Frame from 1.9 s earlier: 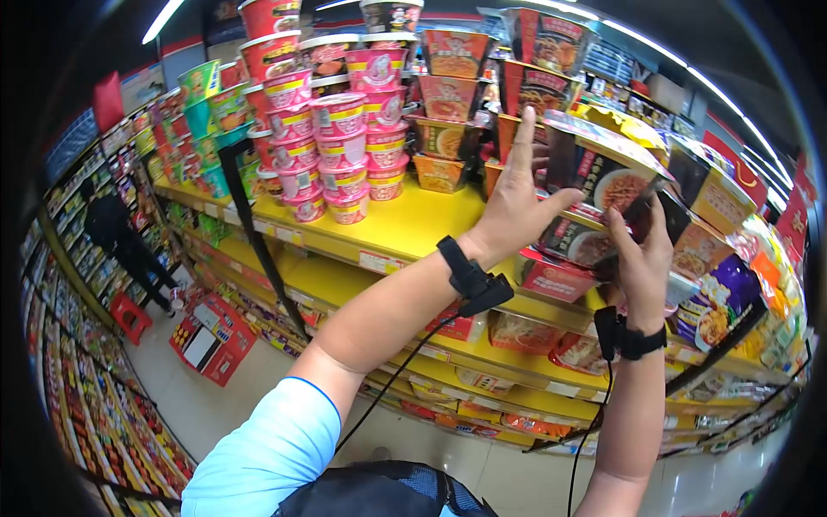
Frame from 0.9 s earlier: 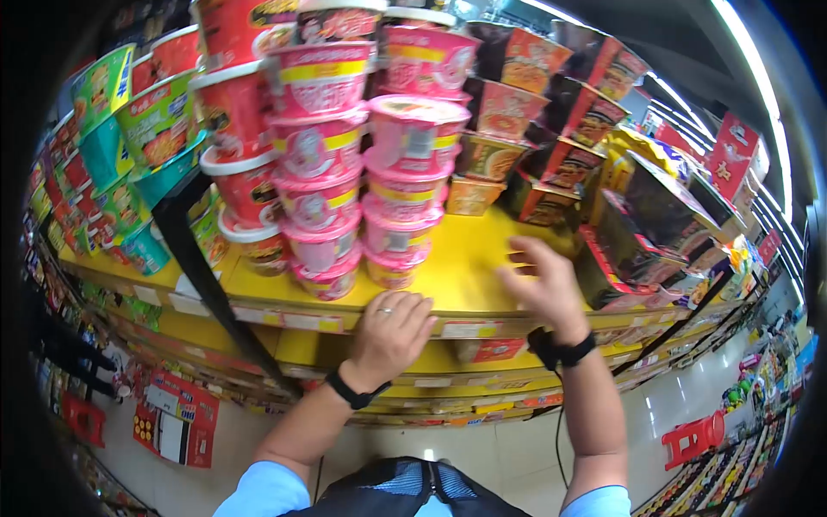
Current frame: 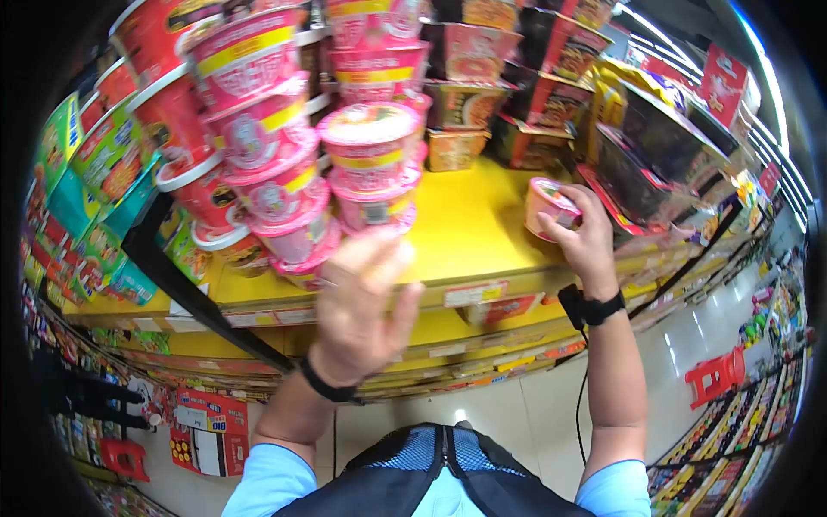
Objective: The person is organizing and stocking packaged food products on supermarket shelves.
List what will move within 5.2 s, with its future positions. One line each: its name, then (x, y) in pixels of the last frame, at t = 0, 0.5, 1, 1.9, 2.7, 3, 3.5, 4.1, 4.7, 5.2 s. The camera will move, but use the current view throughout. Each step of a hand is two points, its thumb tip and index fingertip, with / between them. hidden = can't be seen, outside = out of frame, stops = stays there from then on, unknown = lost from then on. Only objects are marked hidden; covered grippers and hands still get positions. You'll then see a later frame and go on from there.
small pink noodle cup: (550, 209) (555, 218) (550, 216) (556, 230) (556, 230) (556, 230) (556, 230) (556, 230) (540, 191) (545, 189)
small pink noodle cup: (370, 145) (386, 142) (376, 144) (569, 195) (569, 195) (569, 195) (569, 195) (569, 195) (550, 163) (548, 160)
small pink noodle cup: (373, 203) (373, 203) (373, 203) (373, 203) (589, 134) (590, 153) (618, 167) (618, 167) (564, 131) (569, 131)
small pink noodle cup: (385, 229) (385, 229) (385, 229) hidden (401, 217) (401, 214) (644, 117) (644, 129) (579, 93) (583, 97)
left hand: (415, 278)/(407, 242) (416, 144)/(376, 100) (418, 149)/(361, 108) (546, 193)/(524, 137) (415, 240)/(399, 207) (421, 238)/(399, 207) (651, 135)/(630, 79) (484, 168)/(447, 134) (345, 252)/(245, 213) (325, 217)/(186, 187)
right hand: (546, 216)/(563, 188) (554, 242)/(578, 199) (561, 245)/(573, 212) (580, 286)/(603, 241) (575, 153)/(596, 118) (584, 169)/(600, 134) (628, 288)/(654, 251) (565, 285)/(568, 247) (535, 230)/(542, 197) (311, 79)/outside

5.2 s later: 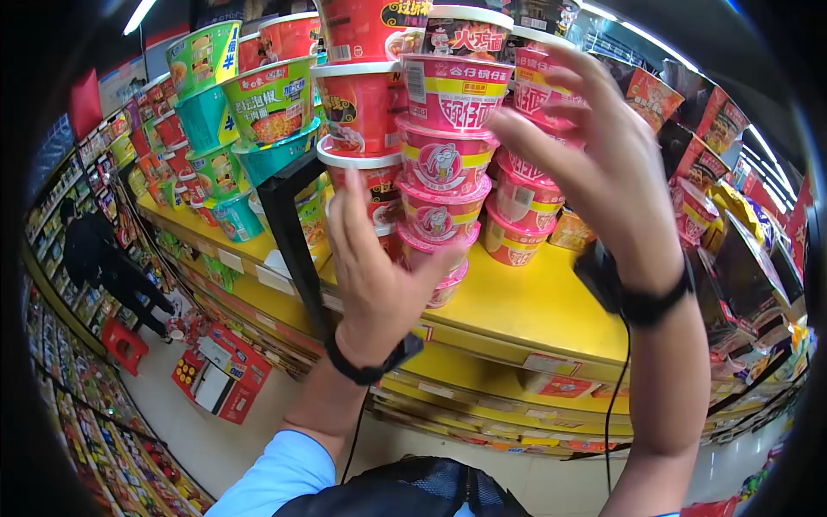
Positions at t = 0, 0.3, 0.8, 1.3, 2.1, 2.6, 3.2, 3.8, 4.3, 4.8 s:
small pink noodle cup: (456, 94) (498, 84) (633, 318) (635, 329) stops
small pink noodle cup: (446, 160) (454, 154) (622, 219) (658, 297) (656, 305) stops
small pink noodle cup: (441, 212) (441, 212) (441, 212) (441, 212) (441, 205) (678, 267) (678, 281) stops
small pink noodle cup: (435, 255) (435, 255) (435, 255) (435, 255) (439, 258) (542, 262) (711, 244) (710, 248) stops
small pink noodle cup: (439, 290) (439, 290) (439, 290) (439, 290) (439, 290) (439, 290) (439, 290) (439, 290) (455, 281) (545, 236)
left hand: (462, 247)/(355, 166) (482, 171)/(416, 113) (631, 243)/(626, 180) (659, 322)/(667, 285) (468, 260)/(414, 209) (554, 302)/(477, 207) (714, 260)/(698, 191) (710, 282)/(694, 199) (469, 297)/(425, 255) (447, 315)/(438, 265)
right hand: (508, 134)/(548, 61) (500, 90)/(522, 54) (624, 333)/(652, 303) (638, 364)/(676, 332) (429, 230)/(461, 167) (667, 271)/(691, 252) (668, 384)/(705, 356) (662, 341)/(704, 300) (581, 361)/(606, 313) (535, 284)/(554, 211)

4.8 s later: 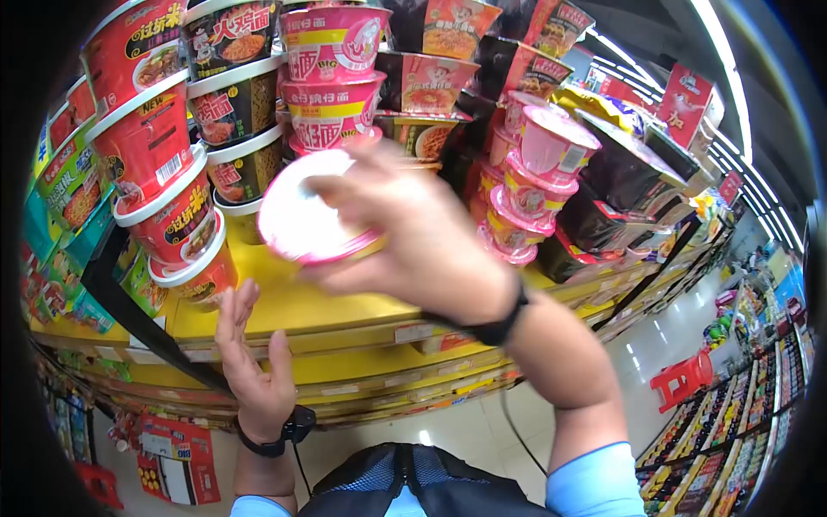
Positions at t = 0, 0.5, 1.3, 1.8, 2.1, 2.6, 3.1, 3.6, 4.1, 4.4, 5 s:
small pink noodle cup: (504, 249) (504, 249) (506, 270) (517, 261) stops
small pink noodle cup: (556, 145) (556, 145) (537, 146) (546, 154) (563, 158) stops
small pink noodle cup: (323, 207) (574, 103) (554, 96) (554, 98) (561, 102) (579, 106) (588, 108) stops
large pink noodle bowl: (333, 44) (333, 44) (333, 44) (333, 44) (333, 44) (333, 44) (333, 44) (327, 41) (456, 148) (438, 241) (430, 245)
large pink noodle bowl: (332, 111) (332, 111) (332, 111) (332, 111) (332, 111) (332, 111) (332, 111) (329, 111) (280, 126) (332, 105) (351, 103)
left hand: (274, 330)/(237, 284) (320, 304)/(307, 268) (515, 272)/(497, 224) (532, 242)/(486, 175) (599, 153)/(528, 74) (595, 171)/(540, 81) (350, 222)/(292, 144) (320, 136)/(274, 82) (311, 159)/(289, 106) (342, 104)/(324, 58) (375, 105)/(334, 76)
right hand: (331, 266)/(322, 175) (555, 95)/(577, 73) (520, 301)/(539, 267) (541, 312)/(557, 276) (536, 306)/(564, 255) (521, 312)/(550, 261) (460, 333)/(479, 261) (296, 45)/(357, 17) (452, 191)/(513, 137) (434, 269)/(470, 236) (448, 314)/(478, 245)

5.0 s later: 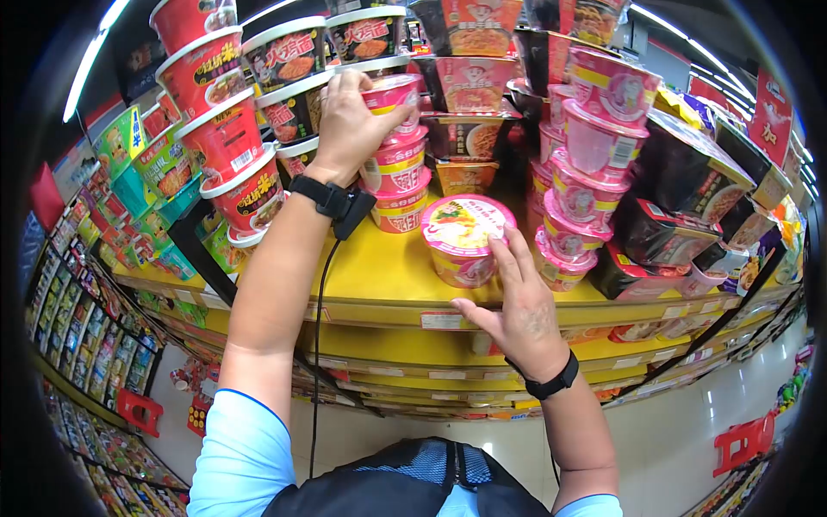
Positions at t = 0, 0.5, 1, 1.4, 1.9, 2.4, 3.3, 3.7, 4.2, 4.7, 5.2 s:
large pink noodle bowl: (390, 106) (481, 183) (461, 197) (461, 197) (461, 197) (461, 197) (461, 197) (461, 197) (461, 197) (475, 201) (484, 196)
large pink noodle bowl: (395, 164) (395, 164) (390, 154) (333, 131) (442, 132) (436, 127) (436, 127) (436, 127) (436, 127) (483, 135) (498, 134)
large pink noodle bowl: (401, 208) (401, 208) (401, 208) (401, 208) (401, 208) (389, 196) (274, 165) (464, 54) (438, 55) (473, 56) (477, 54)
left hand: (408, 107)/(367, 85) (491, 209)/(475, 159) (406, 175)/(379, 136) (358, 152)/(322, 122) (418, 134)/(413, 87) (373, 213)/(374, 204) (267, 275)/(244, 235) (323, 305)/(320, 272) (397, 289)/(388, 229) (483, 266)/(458, 194) (479, 257)/(462, 200)
right hand: (463, 305)/(497, 238) (526, 346)/(557, 290) (477, 352)/(499, 299) (421, 303)/(452, 219) (449, 154)/(478, 94) (393, 331)/(404, 268) (290, 226)/(270, 144) (404, 51)/(453, 14) (399, 47)/outside (502, 387)/(514, 367) (471, 285)/(521, 213)

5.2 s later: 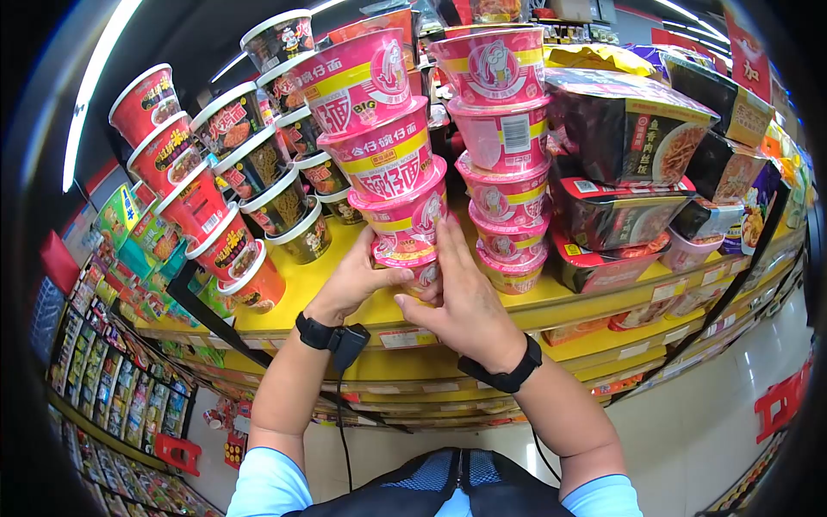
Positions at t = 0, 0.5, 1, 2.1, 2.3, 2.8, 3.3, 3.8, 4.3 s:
large pink noodle bowl: (413, 269) (427, 254) (435, 256) (441, 242) stops
large pink noodle bowl: (404, 216) (413, 206) (418, 208) (427, 197) stops
large pink noodle bowl: (385, 158) (393, 147) (399, 143) (415, 139) stops
large pink noodle bowl: (354, 85) (372, 79) (375, 72) (388, 70) stops
left hand: (413, 275)/(399, 221) (432, 256)/(411, 208) (437, 250)/(419, 194) (271, 311)/(228, 283) (242, 313)/(210, 293) (256, 321)/(228, 301) (261, 322)/(238, 303) stops
right hand: (403, 304)/(447, 223) (411, 293)/(454, 219) (412, 293)/(441, 220) (398, 319)/(404, 278) (280, 348)/(263, 317) (300, 235)/(324, 204) (299, 244)/(305, 217) (309, 236)/(306, 225) (306, 247)/(303, 236)

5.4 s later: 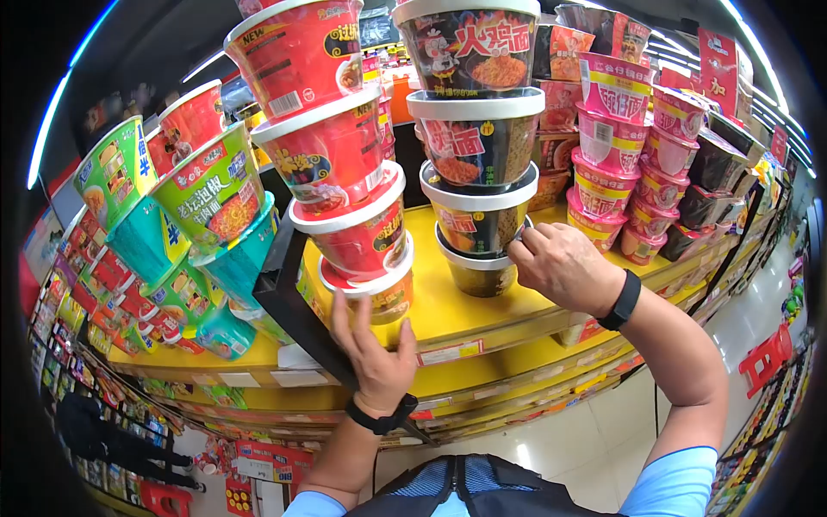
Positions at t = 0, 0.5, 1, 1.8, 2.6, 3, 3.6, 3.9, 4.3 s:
stack of red noodle bowls: (329, 158) (334, 146) (333, 136) (374, 158) (374, 158) (374, 158) (374, 158) hidden hidden
black noodle bowl with white lid: (470, 48) (507, 39) (528, 42) (482, 47) (389, 68) (350, 68) (532, 23) (538, 224) (549, 235)
black noodle bowl with white lid: (476, 140) (518, 144) (541, 141) (498, 142) (426, 182) (383, 185) (390, 170) (388, 168) (411, 162)
black noodle bowl with white lid: (479, 213) (504, 220) (507, 219) (520, 229) (436, 262) (407, 267) (422, 272) stops
black noodle bowl with white lid: (482, 268) (500, 277) (502, 277) (513, 267) (457, 309) (433, 315) stops
left hand: (402, 323)/(363, 292) (396, 282)/(331, 252) (387, 263)/(330, 229) (528, 301)/(506, 259) (439, 337)/(449, 307) (404, 337)/(412, 317) (429, 167)/(326, 131) (406, 167)/(319, 129) (486, 216)/(365, 126)
right hand: (523, 267)/(525, 256) (544, 282)/(543, 271) (549, 278)/(547, 271) (550, 36)/outside (402, 25)/(419, 3) (349, 56)/(374, 10) (585, 44)/(560, 7) (542, 239)/(566, 192) (545, 261)/(552, 213)

